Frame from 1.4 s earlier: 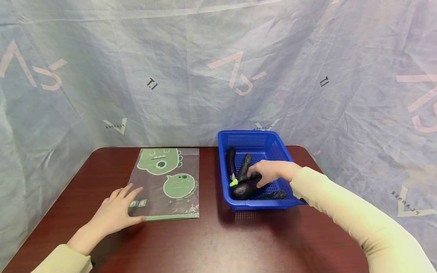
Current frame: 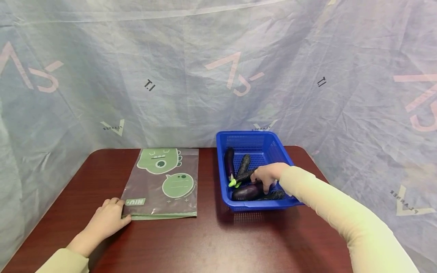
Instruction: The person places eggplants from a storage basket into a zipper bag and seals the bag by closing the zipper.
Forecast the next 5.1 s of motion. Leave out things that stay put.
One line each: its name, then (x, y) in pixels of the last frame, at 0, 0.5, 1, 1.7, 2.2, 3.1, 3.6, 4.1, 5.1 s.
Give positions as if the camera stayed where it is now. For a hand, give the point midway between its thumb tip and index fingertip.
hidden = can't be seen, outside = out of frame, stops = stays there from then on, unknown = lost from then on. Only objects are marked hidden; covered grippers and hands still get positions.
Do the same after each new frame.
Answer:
large smooth purple eggplant: (253, 190) (253, 189) (255, 180) (249, 167) (244, 160) (226, 163) (218, 170) (211, 181) (196, 204)
left hand: (126, 211) (123, 209) (125, 206) (128, 195) (133, 193) (136, 197) stops
right hand: (260, 190) (261, 188) (262, 183) (257, 170) (247, 164) (230, 167) (223, 172) (216, 183) (199, 206)

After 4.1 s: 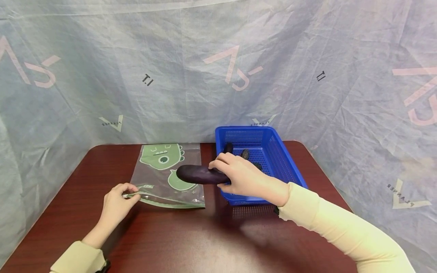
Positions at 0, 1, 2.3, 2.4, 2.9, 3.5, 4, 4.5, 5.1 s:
large smooth purple eggplant: (209, 176) (194, 198) (190, 206) (190, 206) (188, 203) (187, 203) stops
right hand: (215, 178) (198, 201) (191, 206) (191, 206) (190, 206) (189, 207) (197, 217) stops

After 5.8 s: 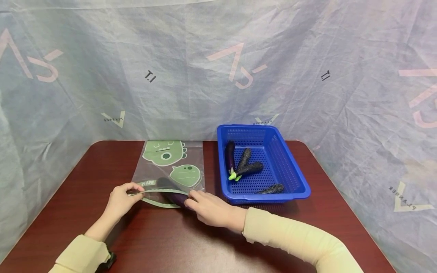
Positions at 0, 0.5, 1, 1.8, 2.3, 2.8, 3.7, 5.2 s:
large smooth purple eggplant: (178, 195) (176, 192) (174, 190) (173, 189) (172, 187) (168, 184) (164, 179) (162, 179)
right hand: (194, 207) (190, 205) (189, 204) (191, 207) (186, 204) (182, 201) (179, 197) (185, 206)

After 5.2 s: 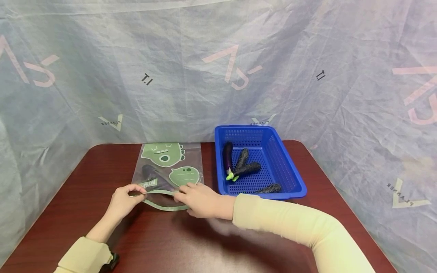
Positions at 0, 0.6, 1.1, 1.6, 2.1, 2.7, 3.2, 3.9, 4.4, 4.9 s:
dark bumpy vegetable with green tip: (266, 190) (266, 190) (266, 190) (266, 190) (266, 190) (263, 189) (259, 190) (255, 181) (251, 173) (244, 164)
right hand: (183, 207) (207, 192) (235, 184) (254, 190) (262, 190) (264, 191) (262, 190) (261, 182) (258, 174) (253, 166)

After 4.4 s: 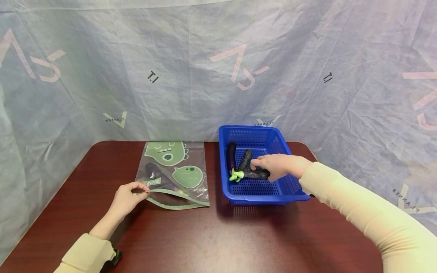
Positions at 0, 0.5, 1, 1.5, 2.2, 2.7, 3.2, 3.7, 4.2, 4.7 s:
dark bumpy vegetable with green tip: (256, 174) (250, 165) (242, 158) (234, 157) (220, 163) (209, 171) (204, 177) (196, 185) (191, 197) (189, 203)
right hand: (263, 175) (258, 167) (250, 161) (242, 162) (226, 169) (215, 177) (209, 183) (202, 191) (197, 202) (196, 209)

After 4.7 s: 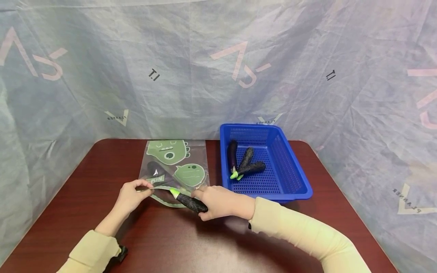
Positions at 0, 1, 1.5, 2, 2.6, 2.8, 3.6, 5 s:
dark bumpy vegetable with green tip: (190, 202) (189, 205) (188, 204) (186, 202) (185, 202) (185, 202) (185, 201) (181, 199)
right hand: (197, 207) (196, 210) (195, 210) (191, 206) (187, 204) (188, 207) (197, 210) (188, 210)

